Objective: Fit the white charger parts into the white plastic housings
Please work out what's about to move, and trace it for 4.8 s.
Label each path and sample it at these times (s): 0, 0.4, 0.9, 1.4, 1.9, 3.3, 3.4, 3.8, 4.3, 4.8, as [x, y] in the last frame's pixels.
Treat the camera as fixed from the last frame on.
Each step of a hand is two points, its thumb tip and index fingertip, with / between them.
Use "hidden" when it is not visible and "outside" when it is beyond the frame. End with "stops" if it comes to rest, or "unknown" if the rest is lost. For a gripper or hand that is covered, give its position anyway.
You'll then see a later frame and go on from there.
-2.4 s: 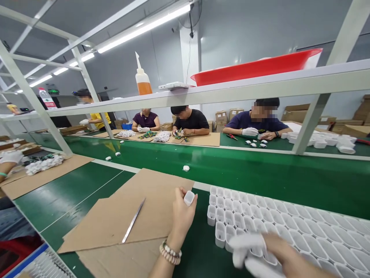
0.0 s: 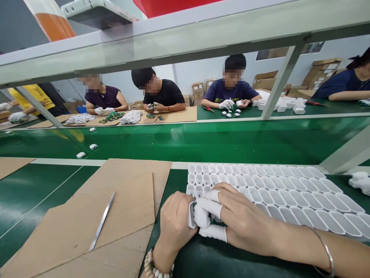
white plastic housing: [192, 215] [193, 215] [190, 211] [191, 213] [188, 212] [222, 156] [222, 160] [228, 159] [235, 161] [240, 167]
white charger insert with circuit board: [201, 215] [199, 215] [194, 210] [192, 212] [188, 213] hidden hidden hidden hidden hidden
left hand: [192, 204]/[196, 206] [194, 205]/[196, 208] [189, 211]/[195, 204] [189, 208]/[194, 207] [188, 204]/[190, 205] [181, 205]/[192, 193] [186, 207]/[193, 199] [186, 205]/[189, 204] [189, 208]/[187, 195] [188, 210]/[185, 185]
right hand: [204, 223]/[210, 221] [202, 217]/[211, 220] [200, 230]/[197, 210] [196, 243]/[189, 210] [202, 245]/[191, 221] [212, 155]/[210, 148] [212, 155]/[213, 152] [220, 153]/[221, 152] [227, 150]/[230, 149] [150, 161]/[152, 156]

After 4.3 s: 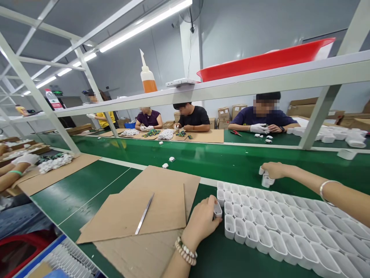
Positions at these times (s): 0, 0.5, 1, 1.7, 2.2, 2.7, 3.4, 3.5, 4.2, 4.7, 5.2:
white plastic housing: [217, 209] [216, 210] [217, 211] [222, 211] [234, 212] [232, 211] [237, 211] [238, 213] [235, 223] [234, 214] [233, 213]
white charger insert with circuit board: [165, 165] [165, 165] [171, 166] [275, 202] [258, 209] [255, 205] [256, 203] [256, 203] [251, 215] [263, 197] [258, 199]
left hand: [218, 220]/[217, 208] [217, 222]/[215, 198] [221, 224]/[216, 208] [225, 208]/[226, 200] [228, 211]/[228, 191] [225, 210]/[226, 190] [226, 213]/[232, 194] [228, 214]/[234, 195] [243, 226]/[247, 221] [227, 214]/[232, 201] [223, 215]/[227, 200]
right hand: [258, 174]/[261, 173] [184, 172]/[185, 168] [173, 168]/[175, 165] [256, 226]/[248, 205] [249, 231]/[242, 209] [246, 228]/[240, 204] [242, 224]/[247, 225] [242, 224]/[247, 226] [245, 245]/[237, 227] [243, 223]/[243, 209] [241, 230]/[235, 213]

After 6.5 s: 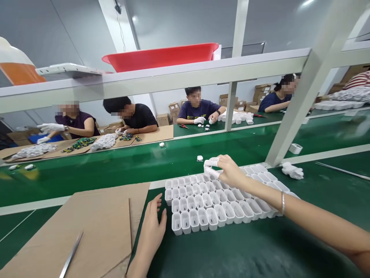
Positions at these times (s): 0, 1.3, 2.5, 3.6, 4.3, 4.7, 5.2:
white plastic housing: [209, 169] [217, 156] [282, 143] stops
white plastic housing: [168, 196] [168, 196] [173, 214] [175, 215] [174, 215] [175, 217] [177, 217]
white charger insert with circuit board: [200, 158] hidden [184, 208] [185, 212] [179, 208] [179, 210] [180, 213]
left hand: [163, 208]/[161, 195] [168, 210]/[171, 201] [174, 219]/[172, 205] [177, 220]/[177, 206] [179, 221]/[172, 209] [180, 221]/[174, 211] [182, 223]/[176, 212]
right hand: [209, 169]/[206, 166] [214, 156]/[213, 153] [188, 217]/[178, 200] [190, 219]/[189, 215] [186, 223]/[179, 204] [186, 229]/[176, 208] [185, 236]/[176, 218]

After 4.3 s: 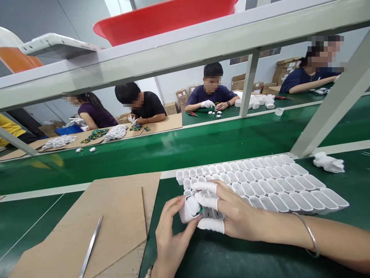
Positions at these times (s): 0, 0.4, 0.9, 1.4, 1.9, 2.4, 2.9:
white plastic housing: [187, 210] [188, 211] [190, 212] [191, 210] [195, 215] [197, 229] [199, 224]
white charger insert with circuit board: [194, 205] [193, 207] [194, 209] [192, 210] [195, 214] [195, 227] [200, 224]
left hand: [193, 216]/[185, 203] [193, 215]/[187, 205] [196, 218]/[190, 207] [193, 217]/[185, 206] [199, 224]/[192, 208] [194, 245]/[197, 220] [197, 235]/[197, 216]
right hand: [202, 221]/[193, 201] [201, 226]/[190, 204] [201, 234]/[190, 214] [203, 241]/[191, 213] [206, 240]/[195, 216] [214, 247]/[192, 222] [213, 243]/[196, 222]

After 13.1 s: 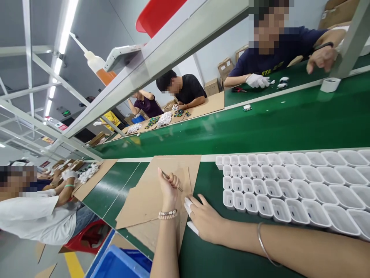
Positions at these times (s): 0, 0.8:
metal tweezers: [166, 175] [174, 181]

